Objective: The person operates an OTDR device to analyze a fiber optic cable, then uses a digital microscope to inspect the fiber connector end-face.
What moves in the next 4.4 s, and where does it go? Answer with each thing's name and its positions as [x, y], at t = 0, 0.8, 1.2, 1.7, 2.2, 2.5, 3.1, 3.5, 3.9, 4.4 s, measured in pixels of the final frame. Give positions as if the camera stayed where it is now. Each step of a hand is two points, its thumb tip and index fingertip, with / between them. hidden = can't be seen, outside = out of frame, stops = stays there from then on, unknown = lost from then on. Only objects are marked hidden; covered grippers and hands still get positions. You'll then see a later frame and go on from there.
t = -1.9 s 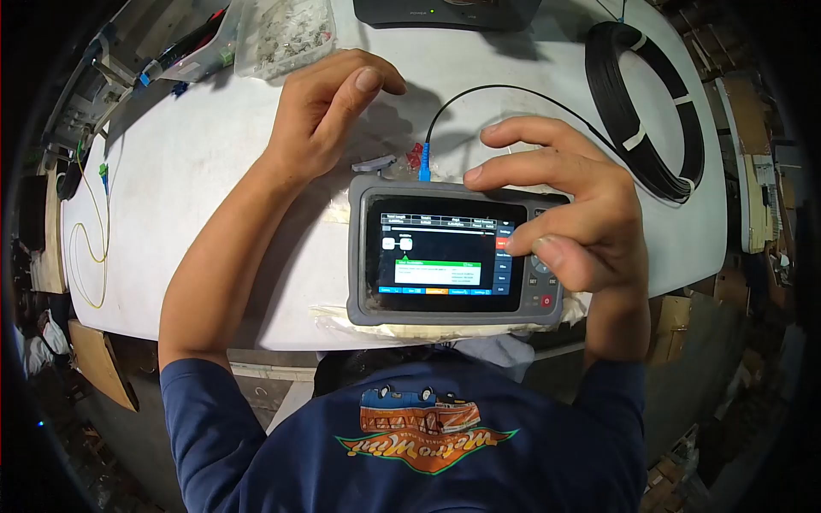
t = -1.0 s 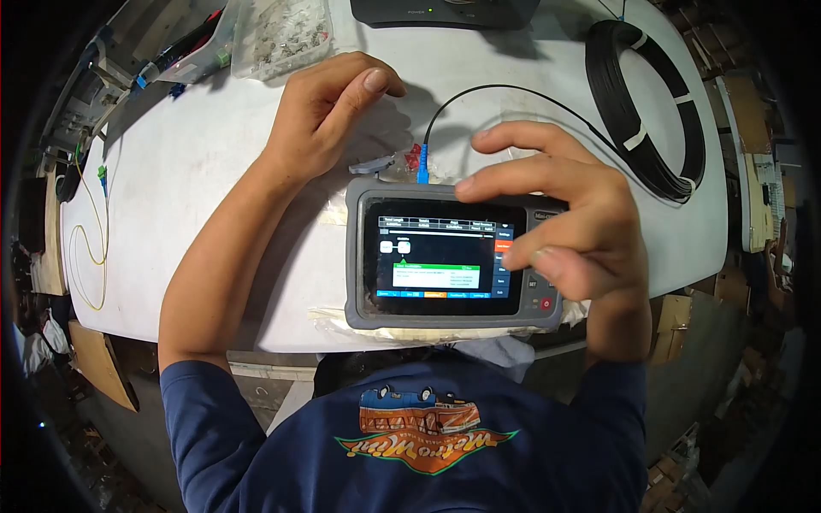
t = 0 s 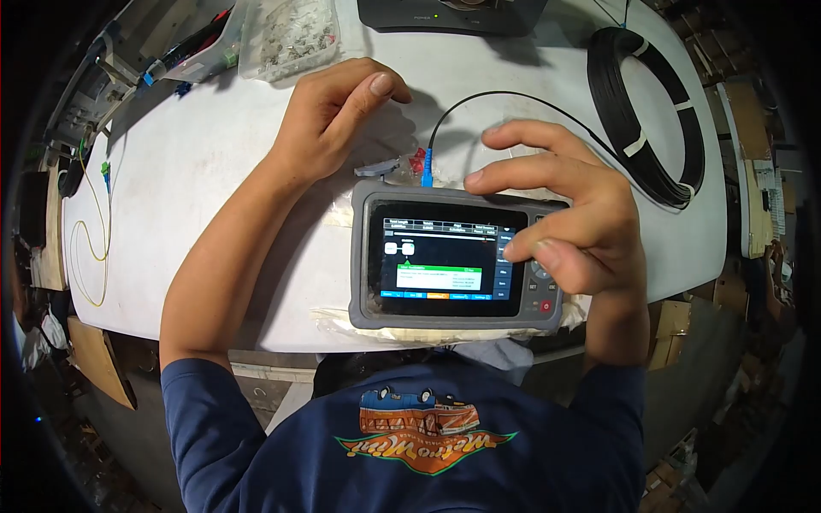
left hand: [389, 80]/[401, 97] [389, 79]/[401, 99] [390, 79]/[400, 98] [392, 80]/[402, 99] [391, 79]/[401, 100] [388, 78]/[400, 99] [335, 415]/[402, 302] [349, 386]/[395, 286] [348, 384]/[402, 290] [355, 424]/[425, 311]
right hand: [542, 255]/[518, 244] [546, 262]/[517, 250] [552, 266]/[521, 253] [544, 264]/[518, 255] [543, 264]/[520, 255] [545, 257]/[518, 249] [570, 234]/[526, 214] [562, 236]/[524, 206] [565, 245]/[524, 210] [559, 251]/[522, 214]

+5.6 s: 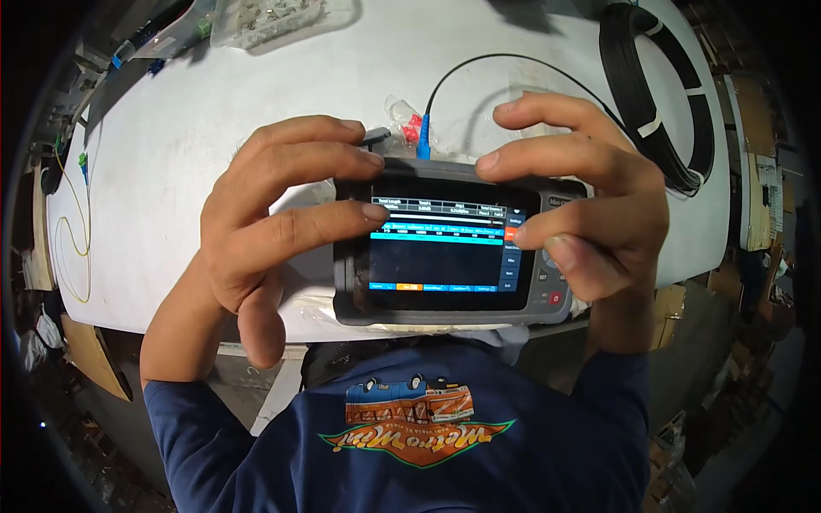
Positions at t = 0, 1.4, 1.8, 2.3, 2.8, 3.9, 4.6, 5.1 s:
left hand: [243, 417]/[366, 212] [258, 427]/[375, 241] [287, 431]/[378, 255] [278, 430]/[357, 287] [277, 441]/[369, 281] [280, 405]/[341, 286] [309, 424]/[370, 290] [297, 425]/[373, 277]
right hand: [556, 256]/[533, 230] [552, 262]/[535, 242] [551, 265]/[532, 239] [563, 272]/[547, 239] [548, 261]/[533, 242] [567, 261]/[536, 209] [569, 266]/[538, 208] [573, 255]/[537, 208]

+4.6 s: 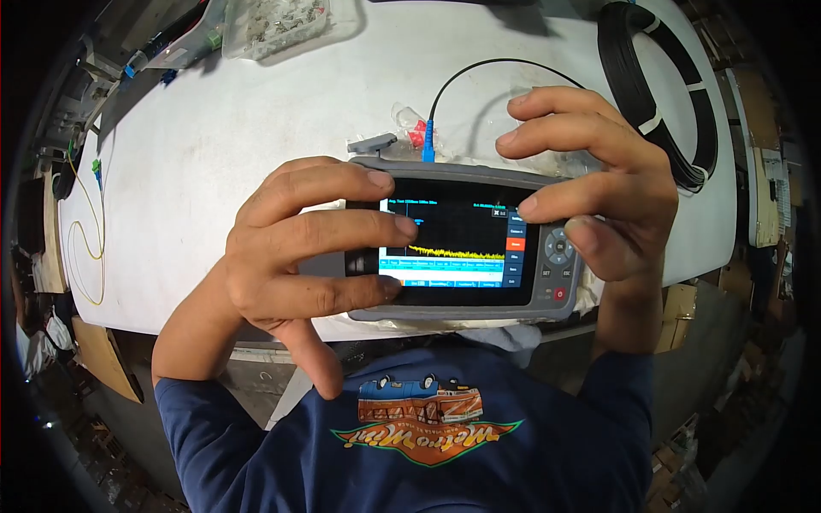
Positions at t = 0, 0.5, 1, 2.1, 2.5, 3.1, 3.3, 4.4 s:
left hand: [320, 417]/[381, 287] [309, 417]/[383, 274] [314, 398]/[399, 217] [294, 401]/[391, 212] [294, 399]/[393, 211] [315, 396]/[395, 214] [301, 388]/[390, 191] [360, 422]/[430, 287]

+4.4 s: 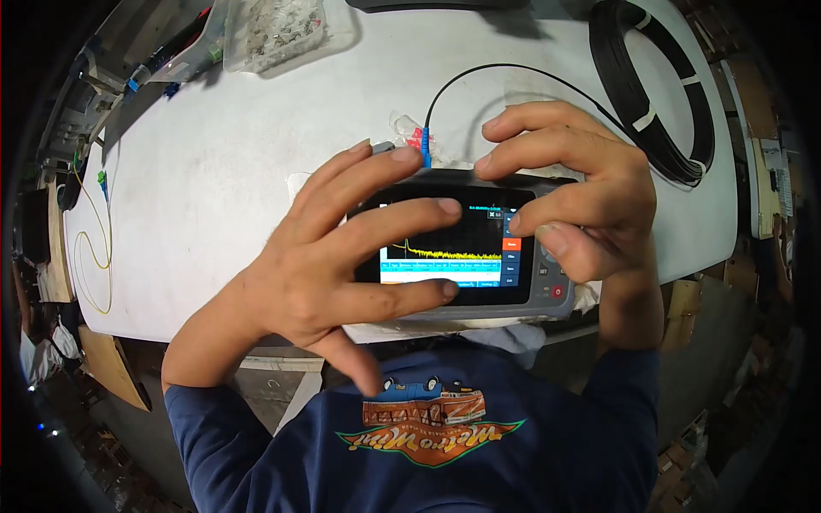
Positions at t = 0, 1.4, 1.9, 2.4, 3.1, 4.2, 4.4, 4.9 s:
left hand: [365, 420]/[430, 288] [368, 386]/[421, 201] [397, 363]/[428, 208] [392, 364]/[422, 202] [368, 379]/[412, 216] [352, 384]/[411, 212] [350, 384]/[407, 209] [377, 371]/[403, 235]
right hand: [548, 236]/[526, 215] [537, 251]/[503, 220] [535, 257]/[492, 225] [533, 257]/[491, 229] [553, 245]/[526, 210] [547, 240]/[530, 208] [563, 243]/[536, 208] [555, 240]/[527, 195]

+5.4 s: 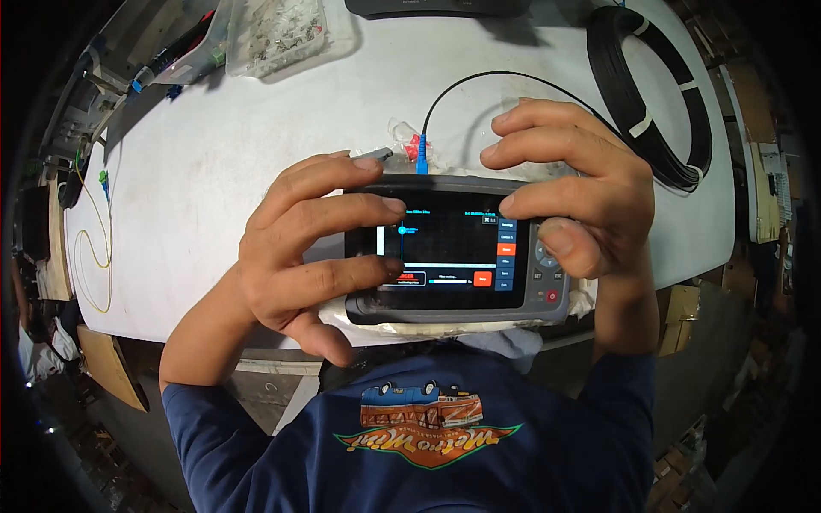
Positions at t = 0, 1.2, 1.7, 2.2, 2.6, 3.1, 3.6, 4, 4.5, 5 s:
left hand: [356, 379]/[382, 261] [361, 373]/[381, 249] [365, 365]/[384, 244] [367, 367]/[384, 243] [364, 359]/[388, 229] [364, 361]/[390, 223] [349, 373]/[390, 216] [363, 342]/[389, 188] [358, 326]/[384, 173] [357, 326]/[383, 172]
right hand: [543, 243]/[518, 199] [532, 234]/[516, 197] [536, 242]/[515, 198] [522, 234]/[518, 200] [522, 232]/[518, 199] [527, 238]/[507, 197] [532, 245]/[511, 199] [516, 230]/[520, 201] [529, 241]/[510, 196] [513, 225]/[516, 200]

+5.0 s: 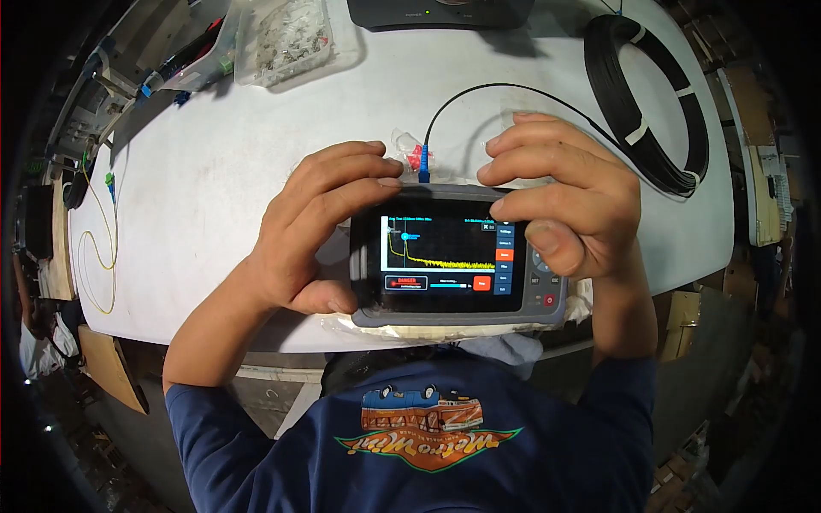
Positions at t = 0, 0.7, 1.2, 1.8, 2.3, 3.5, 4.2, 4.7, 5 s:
left hand: [361, 327]/[387, 180] [361, 333]/[388, 184] [351, 369]/[393, 236] [348, 407]/[398, 295] [354, 414]/[410, 300] [361, 398]/[416, 256] [361, 375]/[401, 232] [347, 392]/[391, 276] [345, 394]/[391, 274]
right hand: [511, 231]/[513, 207] [520, 243]/[506, 205] [518, 238]/[511, 206] [528, 263]/[510, 208] [529, 273]/[513, 206] [532, 272]/[515, 207] [588, 280]/[542, 232] [531, 261]/[519, 241] [536, 257]/[525, 241]

